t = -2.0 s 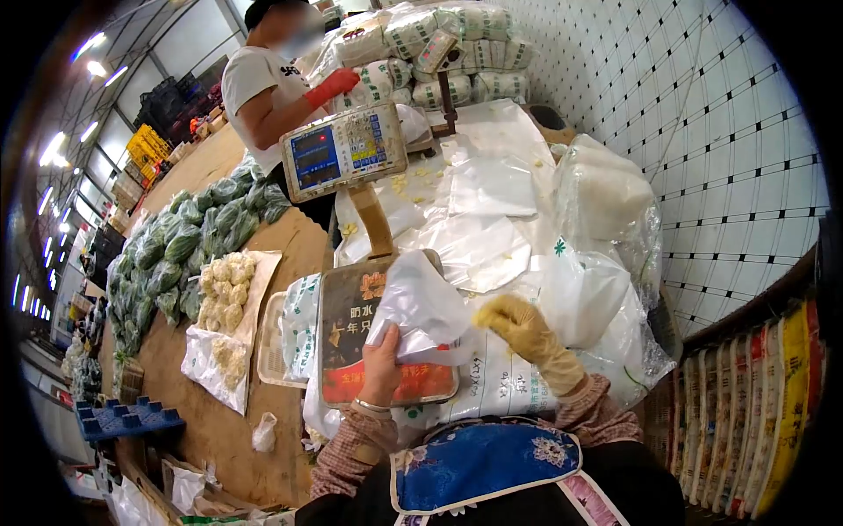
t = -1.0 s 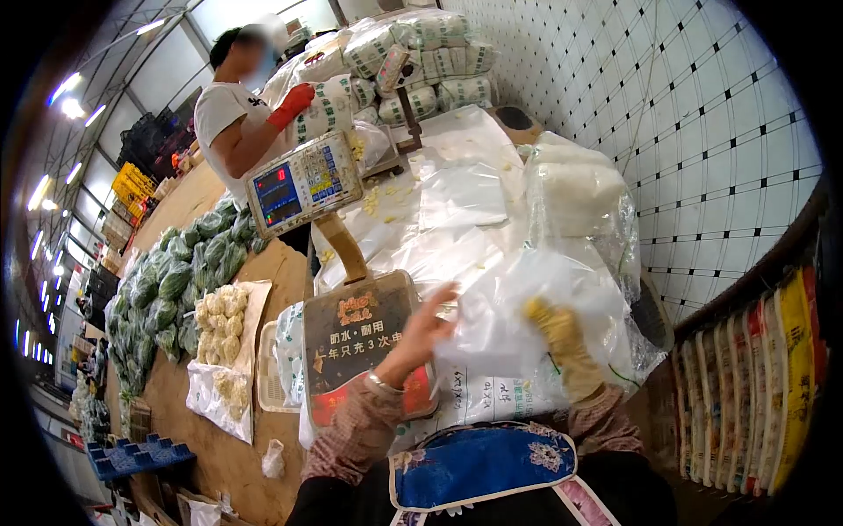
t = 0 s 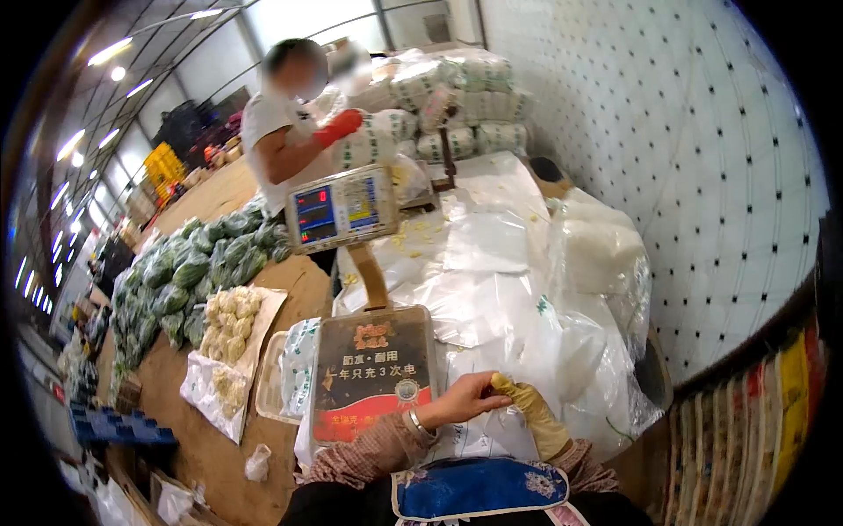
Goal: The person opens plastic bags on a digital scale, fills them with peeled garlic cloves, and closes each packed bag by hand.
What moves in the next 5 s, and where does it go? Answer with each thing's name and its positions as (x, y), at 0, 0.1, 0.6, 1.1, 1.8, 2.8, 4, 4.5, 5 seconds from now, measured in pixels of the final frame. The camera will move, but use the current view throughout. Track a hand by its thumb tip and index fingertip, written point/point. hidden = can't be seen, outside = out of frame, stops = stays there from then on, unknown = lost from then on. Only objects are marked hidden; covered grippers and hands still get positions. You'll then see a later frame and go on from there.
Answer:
clear plastic bag for garlic portion: (493, 418) (489, 408) (462, 401) (419, 403) (375, 377) (369, 386) (379, 380) (373, 372) (373, 372)
white bulk bag of peeled garlic: (569, 345) (569, 345) (569, 345) (569, 345) (569, 345) (569, 345) (567, 348) (545, 364) (457, 386)
left hand: (503, 397)/(497, 392) (470, 384)/(462, 385) (419, 401)/(412, 400) (399, 400)/(386, 375) (260, 384)/(269, 372) (366, 424)/(353, 402) (406, 426)/(397, 405) (438, 436)/(433, 410) (405, 425)/(434, 397)
right hand: (504, 384)/(494, 384) (500, 382)/(490, 389) (454, 391)/(457, 395) (419, 392)/(427, 395) (436, 387)/(437, 380) (396, 368)/(404, 374) (579, 360)/(588, 347) (562, 341)/(569, 325) (384, 348)/(389, 343)

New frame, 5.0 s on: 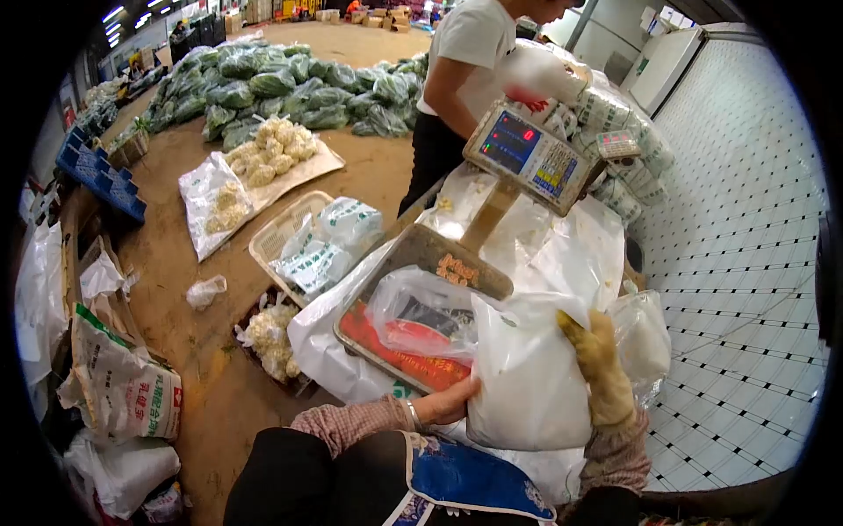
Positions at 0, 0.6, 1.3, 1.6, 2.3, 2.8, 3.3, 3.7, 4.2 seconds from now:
clear plastic bag for garlic portion: (424, 313) (424, 313) (424, 313) (424, 313) (424, 313) (424, 313) (424, 313) (439, 305) (440, 304)
white bulk bag of peeled garlic: (529, 375) (497, 355) (485, 340) (503, 348) (513, 344) (516, 355) (556, 367) (575, 392) (596, 391)
left hand: (485, 383)/(502, 370) (443, 350)/(481, 361) (442, 330)/(479, 338) (464, 336)/(494, 339) (473, 341)/(506, 351) (482, 352)/(509, 360) (497, 373)/(500, 349) (430, 373)/(434, 355) (438, 366)/(439, 360)
right hand: (563, 316)/(555, 311) (484, 289)/(488, 295) (482, 269)/(485, 269) (501, 270)/(506, 271) (513, 265)/(513, 265) (529, 281)/(529, 281) (625, 368)/(626, 362) (609, 409)/(609, 405) (520, 351)/(542, 320)

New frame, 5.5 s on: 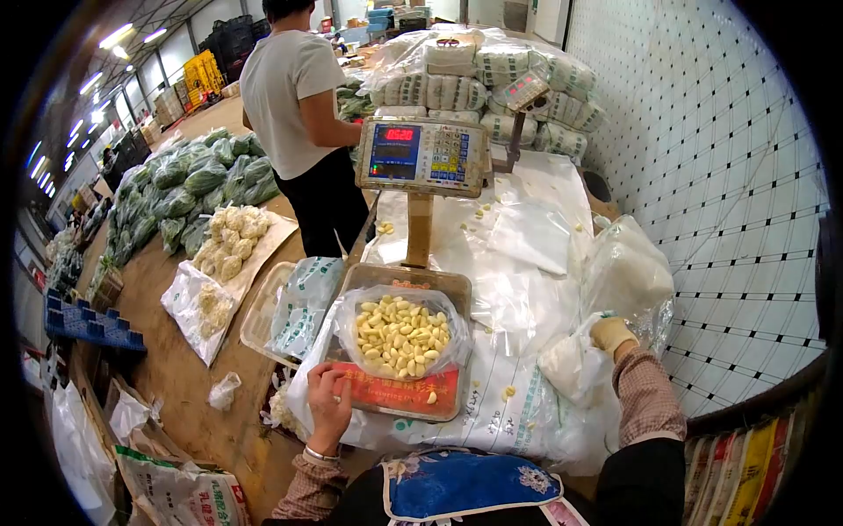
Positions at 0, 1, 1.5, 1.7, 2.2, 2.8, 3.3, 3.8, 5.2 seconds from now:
clear plastic bag for garlic portion: (400, 334) (400, 334) (400, 334) (400, 334) (400, 334) (400, 334) (396, 336) (392, 331) (429, 361)
left hand: (346, 380)/(340, 374) (362, 385)/(357, 374) (364, 380)/(360, 368) (353, 351)/(345, 338) (433, 404)/(437, 394) (347, 339)/(334, 318) (351, 328)/(348, 327) (311, 327)/(319, 321) (428, 404)/(401, 345)
right hand: (599, 339)/(600, 335) (593, 374)/(595, 374) (581, 361)/(580, 358) (589, 357)/(589, 353) (572, 344)/(575, 339) (476, 383)/(481, 377) (439, 336)/(444, 326) (457, 317)/(463, 315) (438, 377)/(428, 351)

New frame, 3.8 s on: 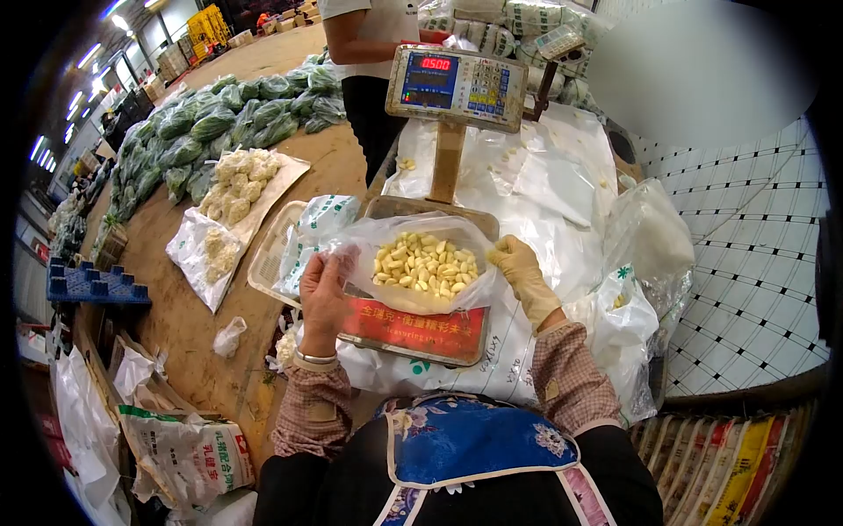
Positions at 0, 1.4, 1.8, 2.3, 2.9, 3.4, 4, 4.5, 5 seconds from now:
clear plastic bag for garlic portion: (421, 264) (461, 297) (422, 316) (394, 300) (409, 321) (407, 330) (433, 348) (428, 308) (425, 322)
left hand: (334, 257)/(343, 250) (457, 345)/(434, 279) (442, 341)/(428, 308) (421, 314)/(422, 291) (426, 330)/(428, 319) (393, 296)/(389, 292) (436, 302)/(429, 302) (402, 294)/(399, 289) (425, 304)/(415, 286)
right hand: (487, 256)/(493, 254) (465, 318)/(455, 289) (400, 340)/(384, 321) (451, 319)/(424, 326) (479, 321)/(473, 311) (501, 341)/(499, 357) (455, 295)/(450, 292) (399, 324)/(394, 306) (428, 295)/(434, 260)

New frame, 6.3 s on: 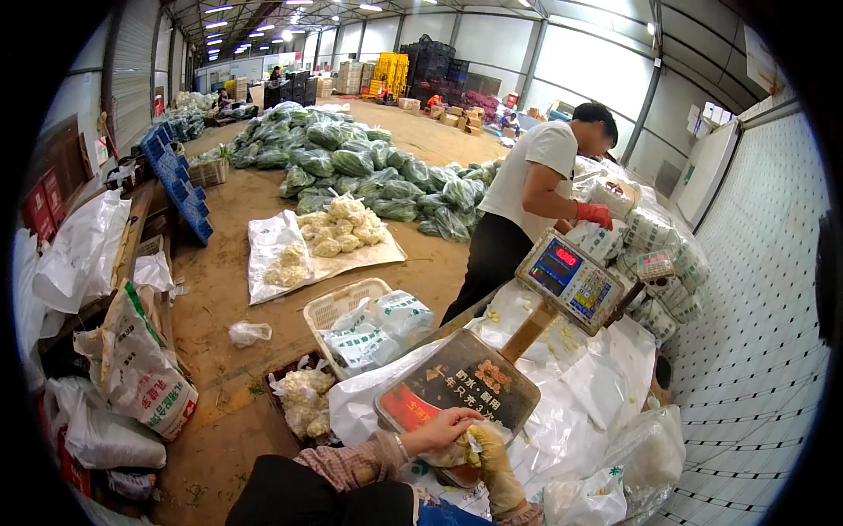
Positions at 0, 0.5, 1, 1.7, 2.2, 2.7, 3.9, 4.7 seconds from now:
clear plastic bag for garlic portion: (458, 444) (456, 457) (340, 390) (325, 387) stops
empty clear plastic bag: hidden hidden hidden hidden (561, 416) (554, 407) (455, 435) (468, 416)
left hand: (474, 422)/(481, 418) (469, 444)/(477, 435) (314, 362)/(320, 371) (331, 366)/(331, 362) (331, 373)/(331, 369) (455, 424)/(463, 425) (435, 431)/(455, 414) (427, 373)/(428, 361)
right hand: (477, 427)/(468, 426) (479, 435)/(472, 431) (498, 450)/(483, 453) (534, 460)/(546, 456) (544, 437)/(558, 432) (545, 426)/(546, 418) (581, 440)/(561, 429) (518, 433)/(512, 435)

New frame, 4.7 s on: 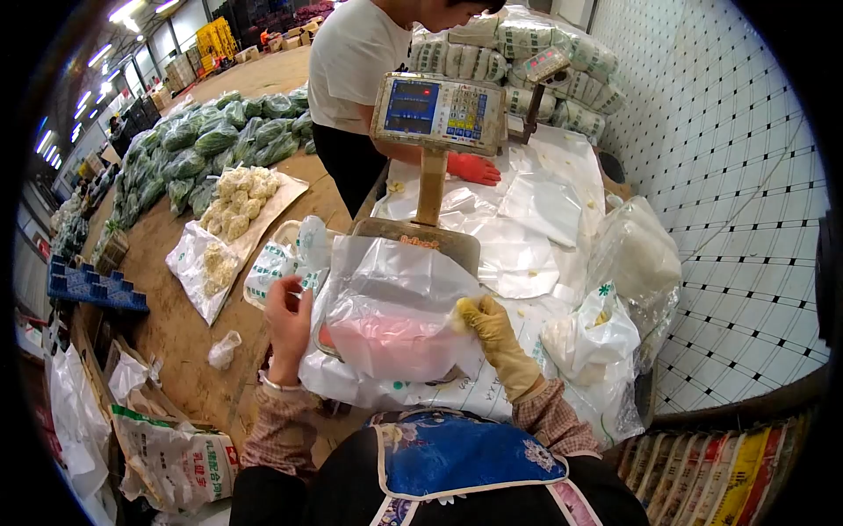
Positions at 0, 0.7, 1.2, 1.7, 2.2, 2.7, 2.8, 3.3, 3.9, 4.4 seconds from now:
empty clear plastic bag: (393, 313) (431, 299) (434, 320) (390, 322) (403, 312) (380, 299) (375, 299) (390, 296) (415, 280) (409, 282)
left hand: (319, 296)/(314, 283) (348, 316)/(337, 301) (397, 321)/(404, 314) (280, 273)/(292, 257) (334, 314)/(342, 309) (338, 308)/(325, 288) (374, 331)/(366, 304) (411, 348)/(410, 323) (406, 348)/(403, 318) (467, 375)/(469, 340)
right hand: (457, 303)/(454, 308) (527, 276)/(527, 284) (488, 284)/(497, 283) (484, 303)/(477, 290) (488, 292)/(486, 268) (435, 291)/(437, 265) (434, 296)/(439, 270) (400, 305)/(398, 269) (607, 314)/(641, 291) (636, 303)/(636, 302)

